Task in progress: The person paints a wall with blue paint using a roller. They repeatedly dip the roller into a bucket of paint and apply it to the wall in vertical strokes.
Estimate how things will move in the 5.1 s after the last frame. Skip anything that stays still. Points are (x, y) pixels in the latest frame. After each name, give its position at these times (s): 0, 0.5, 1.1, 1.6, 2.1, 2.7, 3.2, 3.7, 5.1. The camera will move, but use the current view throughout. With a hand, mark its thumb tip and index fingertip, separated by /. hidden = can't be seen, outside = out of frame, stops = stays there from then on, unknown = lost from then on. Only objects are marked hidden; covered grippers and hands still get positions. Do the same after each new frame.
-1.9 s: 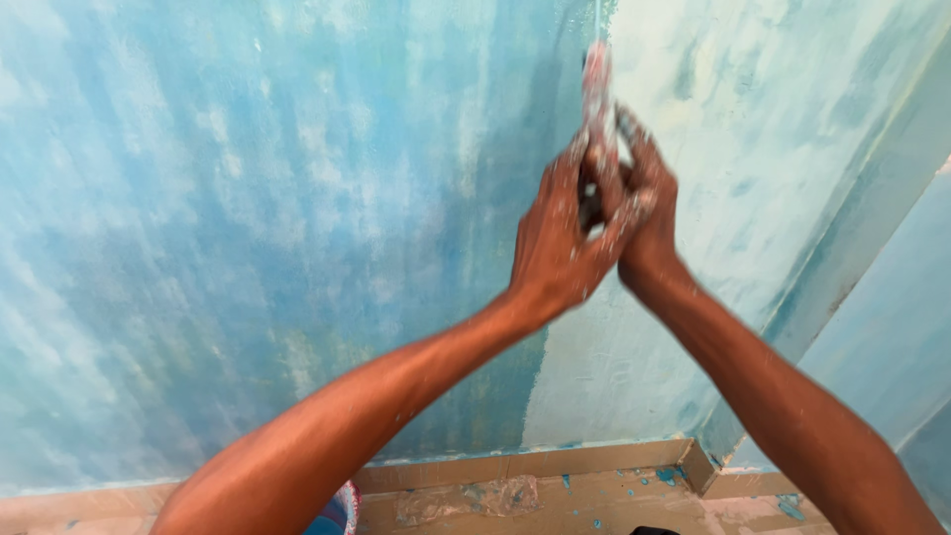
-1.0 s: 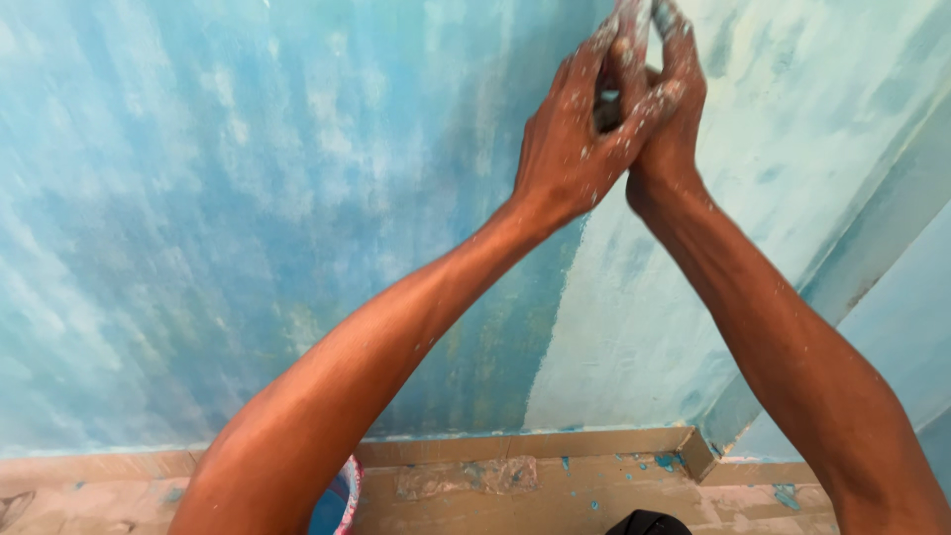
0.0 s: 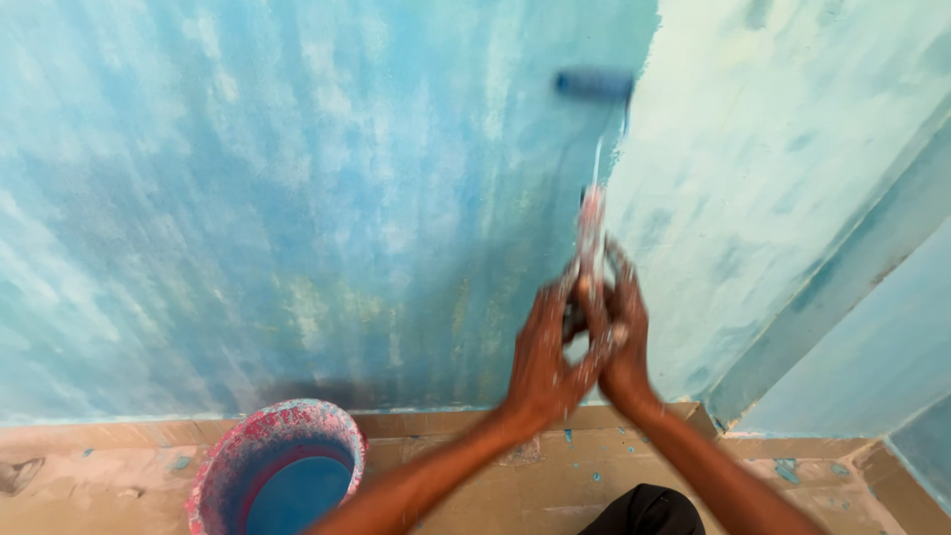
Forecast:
small blue paint roller with paint-spattered red handle: (593, 202) (566, 311) (490, 474) (333, 451) (296, 464) (316, 463) (372, 454) (393, 479) (400, 493)
left hand: (623, 332)/(584, 255) (587, 428)/(558, 365) (449, 517)/(466, 526) (452, 515)/(462, 528) (457, 516)/outside (461, 521)/outside (463, 522)/outside (463, 528)/outside outside
right hand: (586, 287)/(609, 244) (573, 378)/(588, 346) (527, 516)/(513, 510) (370, 447)/(386, 428) (282, 468)/(300, 438) (332, 441)/(350, 428) (427, 437)/(436, 447) (447, 459)/(444, 477) (448, 505)/(456, 523)

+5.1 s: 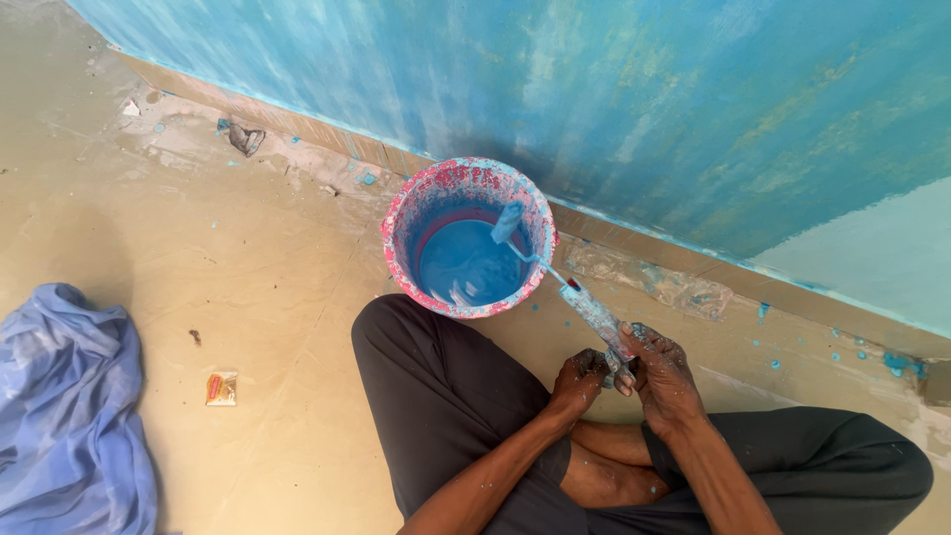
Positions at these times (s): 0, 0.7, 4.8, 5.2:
small blue paint roller with paint-spattered red handle: (575, 294) (572, 294) hidden (544, 271)
right hand: (624, 329)/(625, 348) (619, 331)/(617, 347) (585, 261)/(566, 282) (600, 292)/(583, 313)

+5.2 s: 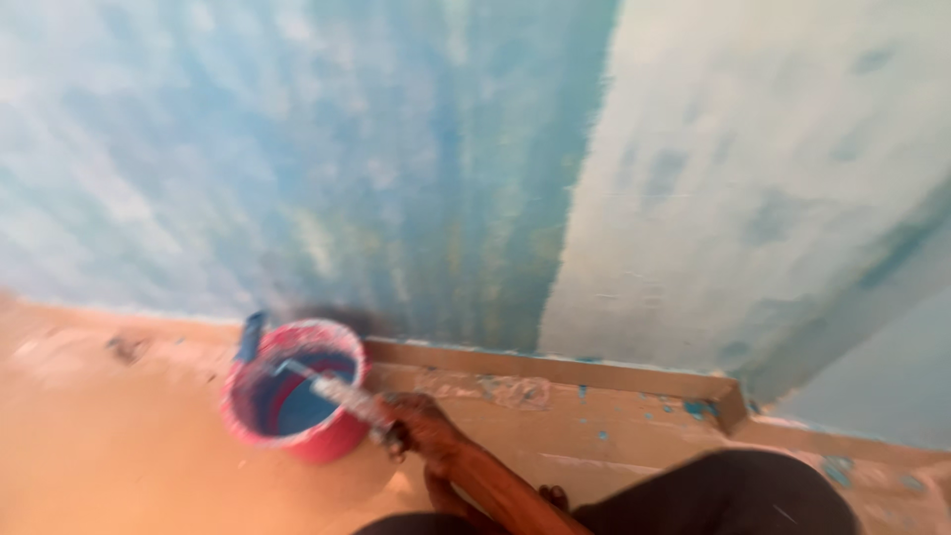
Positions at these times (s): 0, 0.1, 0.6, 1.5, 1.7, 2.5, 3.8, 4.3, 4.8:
small blue paint roller with paint-spattered red handle: (327, 386) (334, 386) (360, 367) (372, 364) (365, 384) (637, 182) outside outside outside
left hand: (338, 503)/(348, 502) (322, 510)/(332, 508) outside (283, 514)/(283, 502) (348, 486)/(344, 472) (597, 277)/(595, 236) outside outside outside
right hand: (375, 394)/(372, 416) (381, 395)/(378, 416) (405, 383)/(412, 401) (419, 384)/(418, 404) (416, 398)/(411, 416) (604, 265)/(617, 250) outside outside outside

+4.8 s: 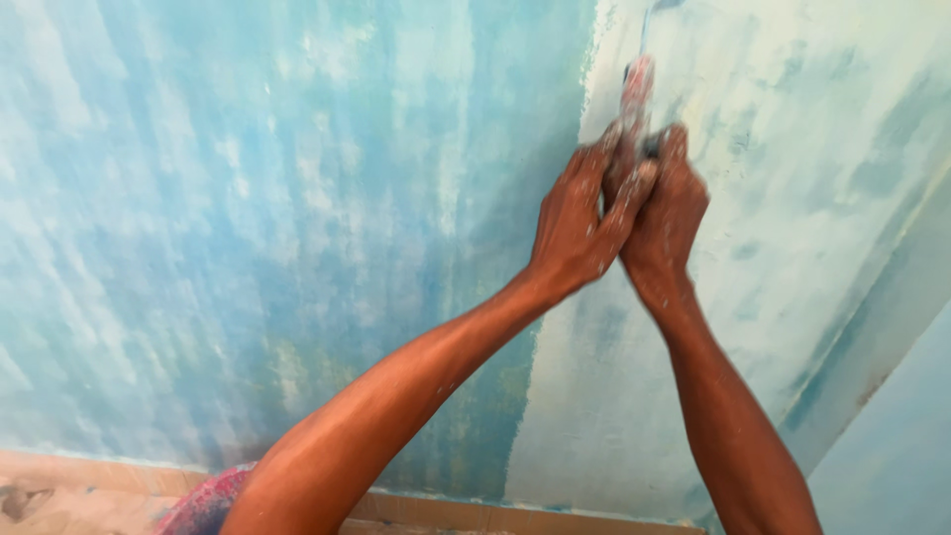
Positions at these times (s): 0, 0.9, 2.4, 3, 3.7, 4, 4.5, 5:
small blue paint roller with paint-spattered red handle: (639, 74) (635, 65) (610, 203) (617, 183) (609, 211) (626, 151) (612, 217) (602, 256)
left hand: (648, 170)/(617, 122) (641, 173)/(614, 130) (617, 289)/(600, 240) (620, 267)/(602, 219) (609, 296)/(594, 245) (614, 257)/(600, 212) (605, 310)/(594, 259) (600, 341)/(591, 290)
right hand: (615, 147)/(644, 146) (609, 145)/(633, 149) (591, 266)/(615, 264) (597, 242)/(620, 243) (585, 269)/(611, 276) (601, 227)/(628, 237) (592, 285)/(615, 293) (583, 318)/(608, 316)

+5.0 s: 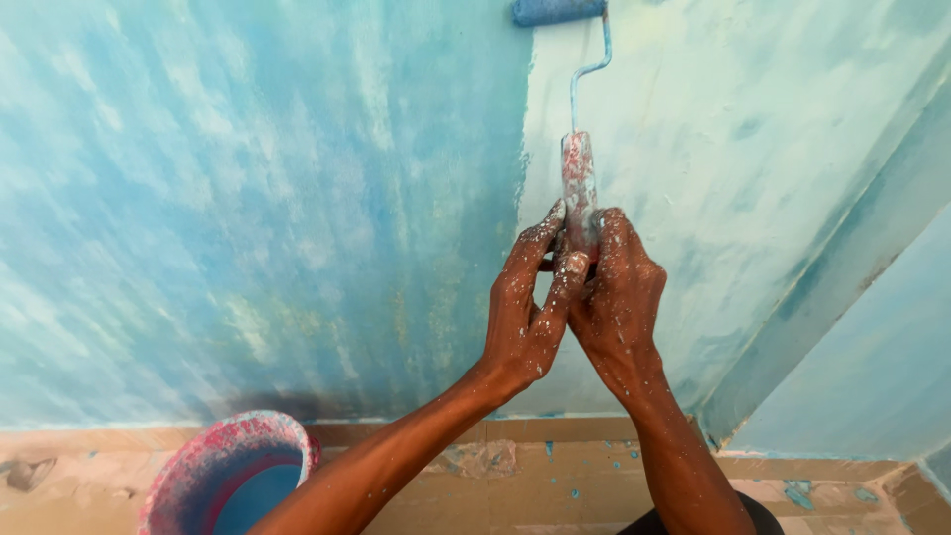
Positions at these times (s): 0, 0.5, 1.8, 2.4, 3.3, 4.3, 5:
small blue paint roller with paint-spattered red handle: (576, 149) (578, 139) (562, 228) (562, 246) (576, 209) (551, 306) (547, 333)
left hand: (578, 252)/(567, 191) (575, 255)/(572, 199) (557, 324)/(554, 275) (557, 351)/(554, 300) (566, 341)/(554, 287) (553, 395)/(545, 351) (548, 425)/(536, 382)
right hand: (558, 226)/(588, 221) (555, 227)/(586, 222) (542, 302)/(570, 287) (547, 318)/(571, 301) (560, 302)/(583, 294) (546, 368)/(563, 346) (538, 401)/(557, 382)

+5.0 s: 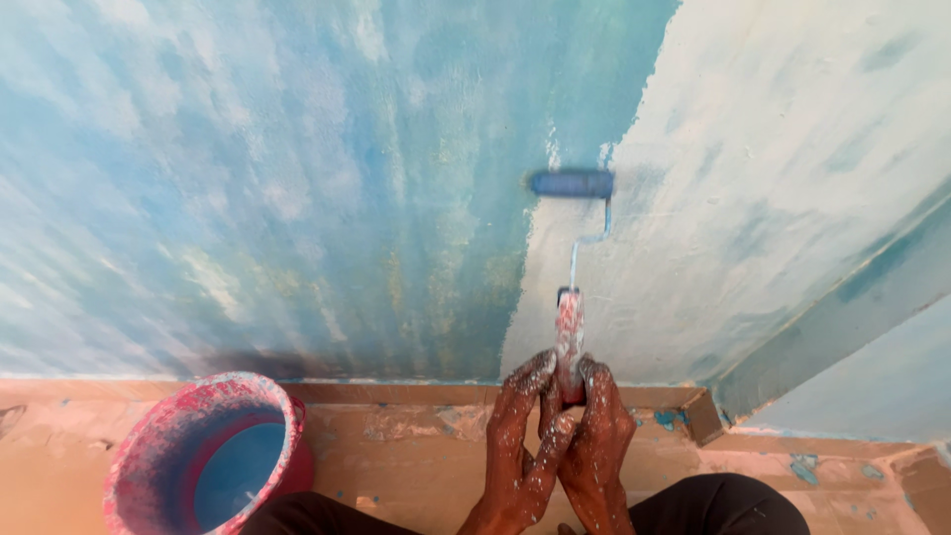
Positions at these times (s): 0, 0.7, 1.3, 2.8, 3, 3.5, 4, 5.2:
small blue paint roller with paint-spattered red handle: (569, 302) (567, 287) (558, 308) (548, 345) (544, 359) (541, 377) (547, 348) (544, 336)
left hand: (567, 411)/(555, 359) (559, 398)/(552, 348) (552, 421)/(540, 368) (537, 442)/(531, 402) (537, 454)/(527, 414) (537, 450)/(529, 422) (544, 422)/(531, 403) (536, 407)/(529, 392)
right hand: (553, 377)/(576, 357) (554, 370)/(580, 350) (542, 389)/(564, 368) (535, 420)/(553, 407) (532, 432)/(550, 421) (528, 442)/(546, 423) (533, 438)/(557, 413) (547, 420)/(546, 412)

